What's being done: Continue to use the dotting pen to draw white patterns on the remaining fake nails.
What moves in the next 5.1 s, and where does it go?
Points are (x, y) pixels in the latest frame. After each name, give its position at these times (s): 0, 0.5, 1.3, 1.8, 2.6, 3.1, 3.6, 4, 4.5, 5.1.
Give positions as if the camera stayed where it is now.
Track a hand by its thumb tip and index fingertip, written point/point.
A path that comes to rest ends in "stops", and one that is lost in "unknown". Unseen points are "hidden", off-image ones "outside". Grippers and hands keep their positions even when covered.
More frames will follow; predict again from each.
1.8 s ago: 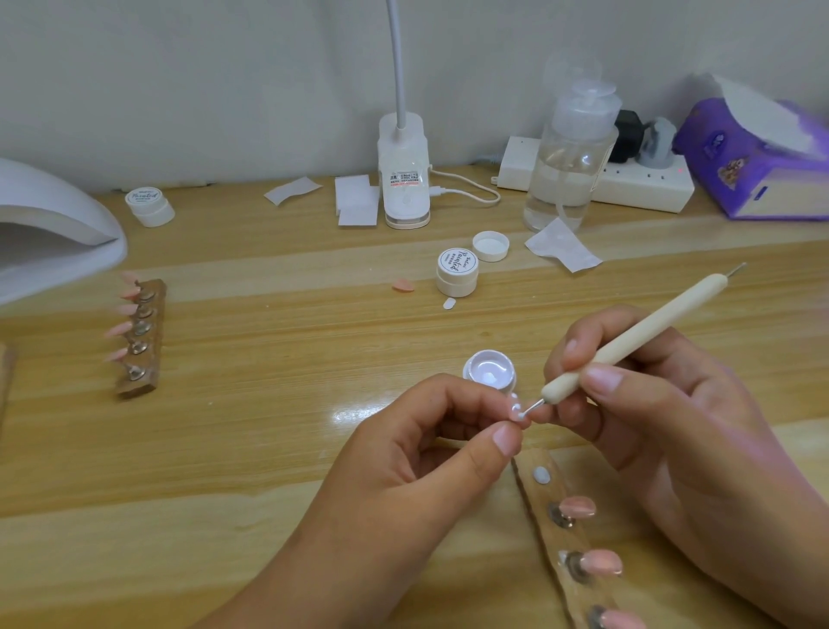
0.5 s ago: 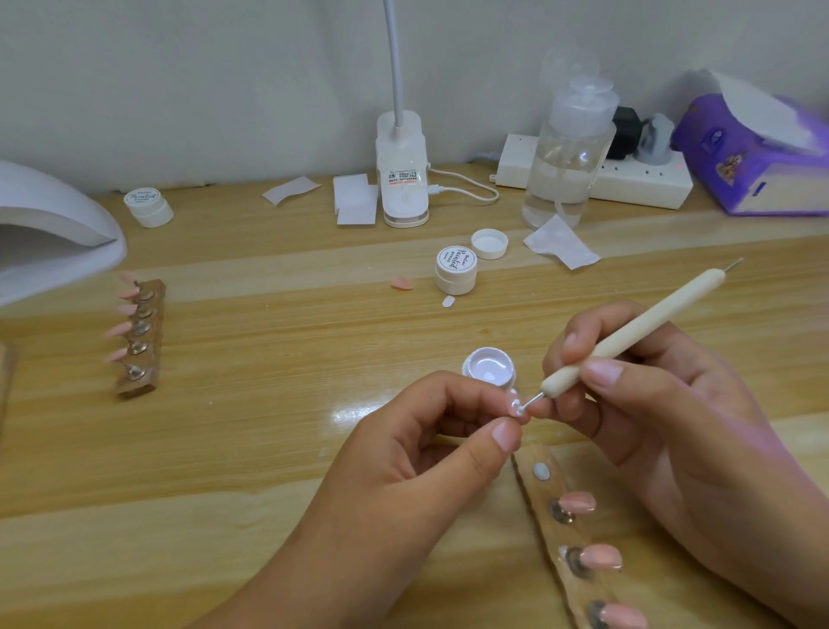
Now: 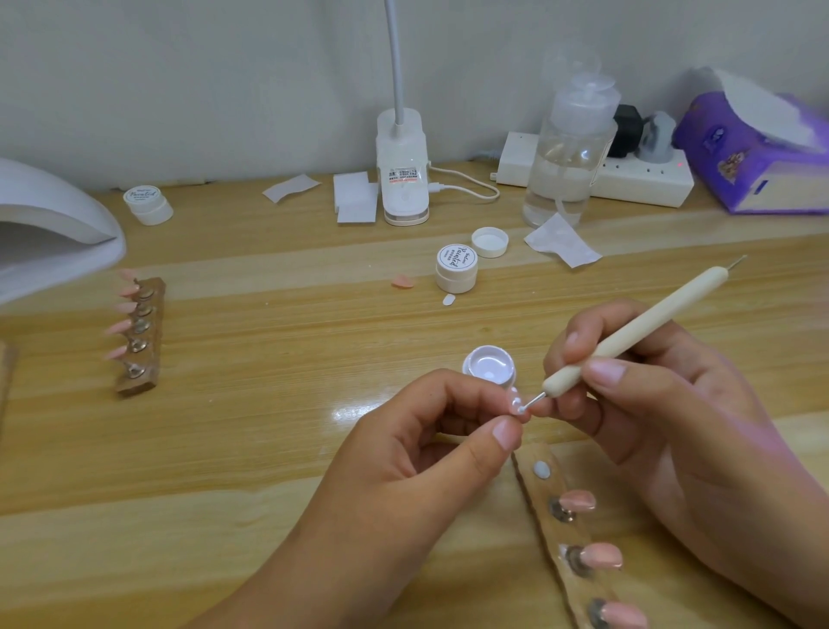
cream dotting pen: (635, 332) (634, 331) (682, 281) (687, 287) (612, 276) (588, 306) (585, 305) (573, 307) (653, 280) (629, 315)
small pink fake nail on metal stand: (517, 403) (516, 403) (520, 424) (555, 461) stops
pink fake nail on metal stand: (575, 502) (575, 502) (575, 502) (575, 502) (566, 489) (478, 396) (439, 351) (456, 353) (484, 380) (511, 411)
left hand: (524, 443)/(539, 424) (522, 445)/(536, 426) (555, 453)/(541, 445) (557, 469)/(564, 468) (611, 542)/(586, 516) (485, 421)/(466, 401) (463, 394)/(450, 371) (463, 397)/(459, 388) (494, 417)/(510, 394) (512, 441)/(538, 430)
right hand: (603, 379)/(586, 366) (604, 376)/(586, 363) (612, 291)/(619, 283) (605, 303)/(613, 302) (543, 315)/(533, 310) (525, 341)/(512, 336) (519, 341)/(506, 341) (514, 347)/(501, 348) (628, 304)/(578, 293) (612, 354)/(566, 349)

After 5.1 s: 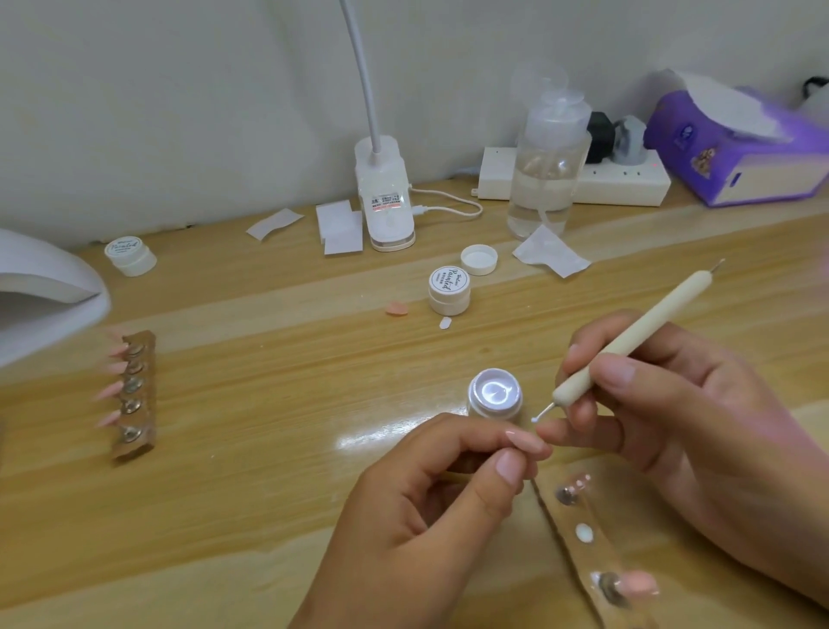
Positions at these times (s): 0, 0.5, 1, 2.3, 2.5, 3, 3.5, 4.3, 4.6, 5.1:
cream dotting pen: (633, 337) (627, 341) (624, 340) (617, 345) (619, 343) (619, 344) (618, 347) (599, 358) (590, 365) (669, 312)
pink fake nail on metal stand: (525, 442) (525, 449) (521, 445) (523, 449) (523, 447) (524, 448) (525, 448) (542, 456) (548, 459) (539, 458)
left hand: (531, 477)/(555, 460) (523, 473)/(555, 465) (533, 466)/(557, 467) (528, 471)/(557, 464) (525, 473)/(555, 466) (534, 463)/(559, 469) (526, 473)/(558, 463) (546, 489)/(571, 475) (557, 499)/(577, 482) (557, 503)/(566, 480)
right hand: (623, 381)/(573, 374) (611, 385)/(560, 375) (596, 394)/(562, 381) (605, 394)/(557, 383) (608, 400)/(562, 385) (612, 392)/(560, 383) (588, 414)/(566, 392) (542, 390)/(509, 381) (531, 398)/(499, 392) (605, 351)/(566, 342)

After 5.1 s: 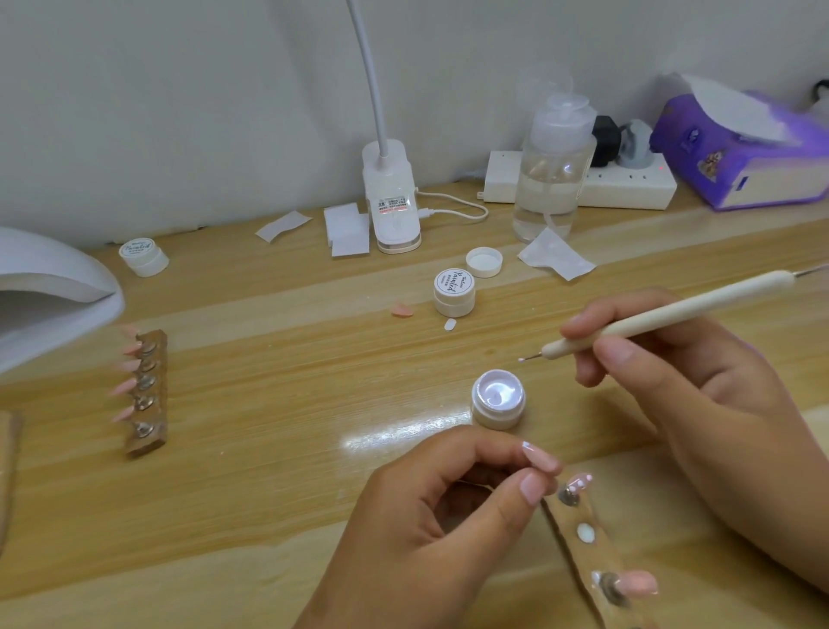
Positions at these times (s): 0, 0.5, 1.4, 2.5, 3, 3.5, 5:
cream dotting pen: (668, 314) (644, 344) (627, 354) (624, 358) (625, 358) (624, 355) (617, 344)
left hand: (557, 501)/(567, 478) (543, 490)/(555, 469) (541, 488)/(556, 464) (542, 486)/(555, 464) (544, 488)/(557, 465) (544, 488)/(556, 467) (562, 509)/(570, 486)
right hand: (605, 352)/(568, 343) (610, 387)/(588, 378) (596, 402)/(572, 399) (593, 405)/(570, 402) (595, 403)/(577, 401) (575, 421)/(573, 402) (561, 378)/(535, 371)

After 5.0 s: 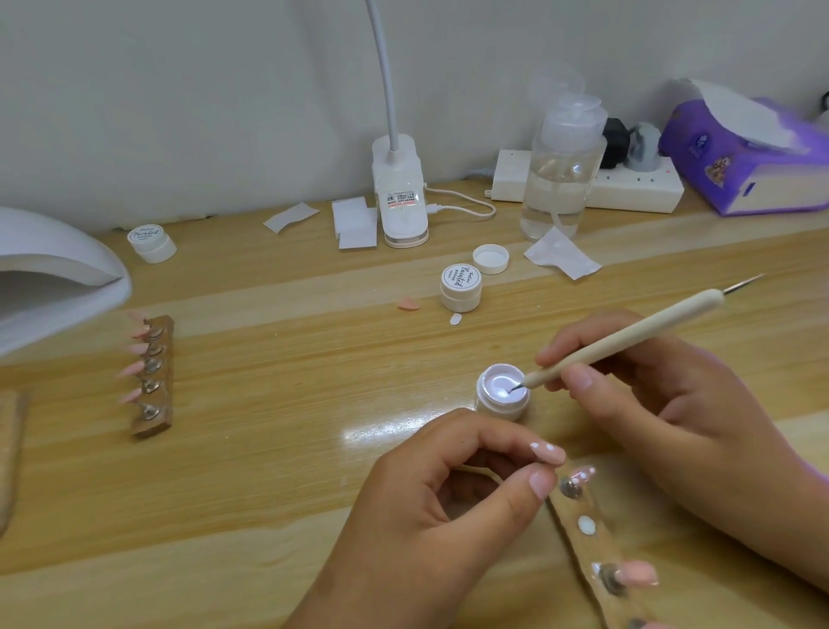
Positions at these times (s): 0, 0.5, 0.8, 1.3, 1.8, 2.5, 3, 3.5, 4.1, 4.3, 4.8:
cream dotting pen: (624, 338) (607, 341) (604, 342) (657, 308) (641, 335) (632, 342) stops
pink fake nail on metal stand: (547, 451) (487, 390) (479, 387) (521, 414) (541, 442) (546, 449) stops
left hand: (567, 497)/(575, 476) (494, 424)/(518, 398) (488, 421)/(507, 395) (532, 458)/(534, 433) (550, 480)/(547, 451) (556, 483)/(555, 463) stops
right hand: (568, 371)/(542, 364) (556, 367)/(528, 364) (555, 372)/(527, 368) (604, 358)/(598, 332) (611, 388)/(588, 381) (600, 397)/(581, 388) stops

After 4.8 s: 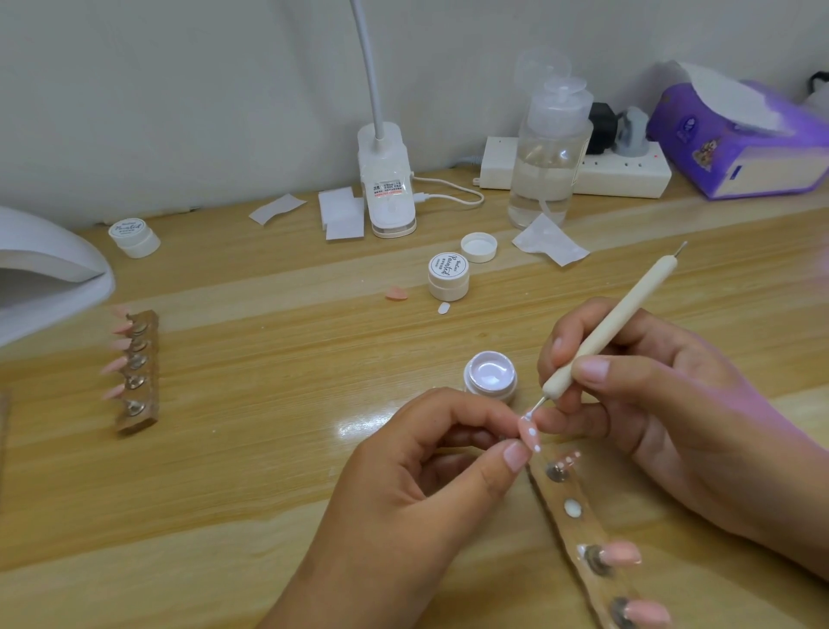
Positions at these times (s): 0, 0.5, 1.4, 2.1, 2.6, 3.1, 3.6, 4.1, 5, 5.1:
cream dotting pen: (610, 326) (667, 290) (593, 347) (651, 291) (630, 299) (648, 309) (646, 330) (634, 344) (635, 329) (632, 329)
pink fake nail on metal stand: (528, 433) (526, 429) (523, 424) (516, 416) (518, 414) (523, 418) (518, 425) stops
left hand: (541, 468)/(539, 450) (538, 470)/(539, 445) (536, 466)/(537, 442) (518, 453)/(537, 429) (521, 456)/(538, 429) (537, 474)/(539, 434) (535, 471)/(530, 439) (535, 465)/(535, 442) stops
right hand: (587, 384)/(564, 372) (602, 332)/(589, 320) (520, 376)/(505, 367) (600, 321)/(576, 306) (544, 344)/(568, 318) (591, 337)/(589, 327) (616, 364)/(597, 366) (607, 381)/(590, 384) (619, 357)/(598, 362) (617, 356)/(597, 361)

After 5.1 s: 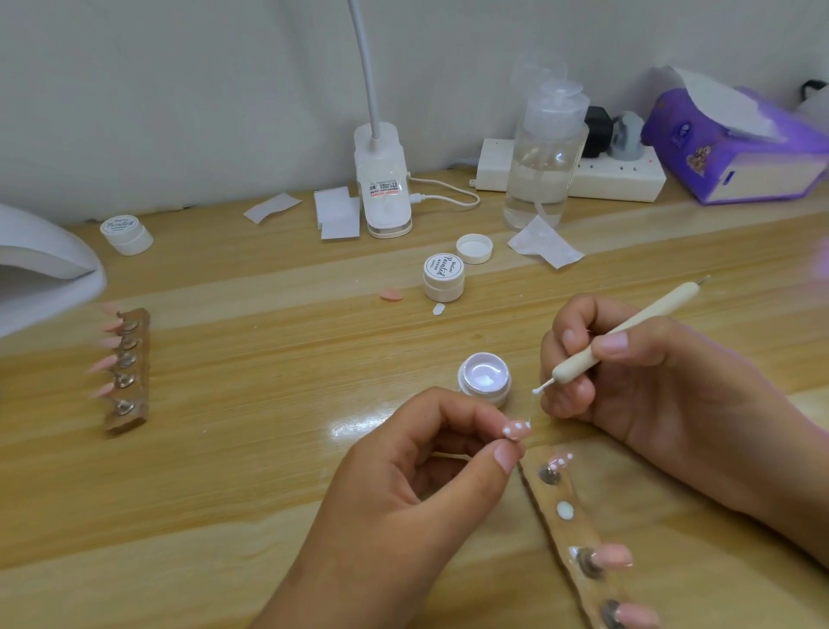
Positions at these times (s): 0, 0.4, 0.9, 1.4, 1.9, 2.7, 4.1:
cream dotting pen: (626, 332) (617, 347) (616, 348) (617, 345) (614, 354) (628, 312) (622, 309)
pink fake nail on metal stand: (517, 429) (518, 429) (519, 429) (525, 438) (524, 438) (539, 438) (581, 481)
left hand: (527, 472)/(531, 445) (529, 477)/(529, 447) (529, 474)/(528, 445) (533, 481)/(533, 452) (535, 480)/(536, 454) (552, 485)/(544, 453) (605, 540)/(597, 526)
right hand: (611, 358)/(591, 363) (605, 379)/(583, 386) (600, 381)/(578, 388) (603, 371)/(581, 378) (591, 386)/(575, 394) (614, 320)/(589, 316) (596, 314)/(574, 307)

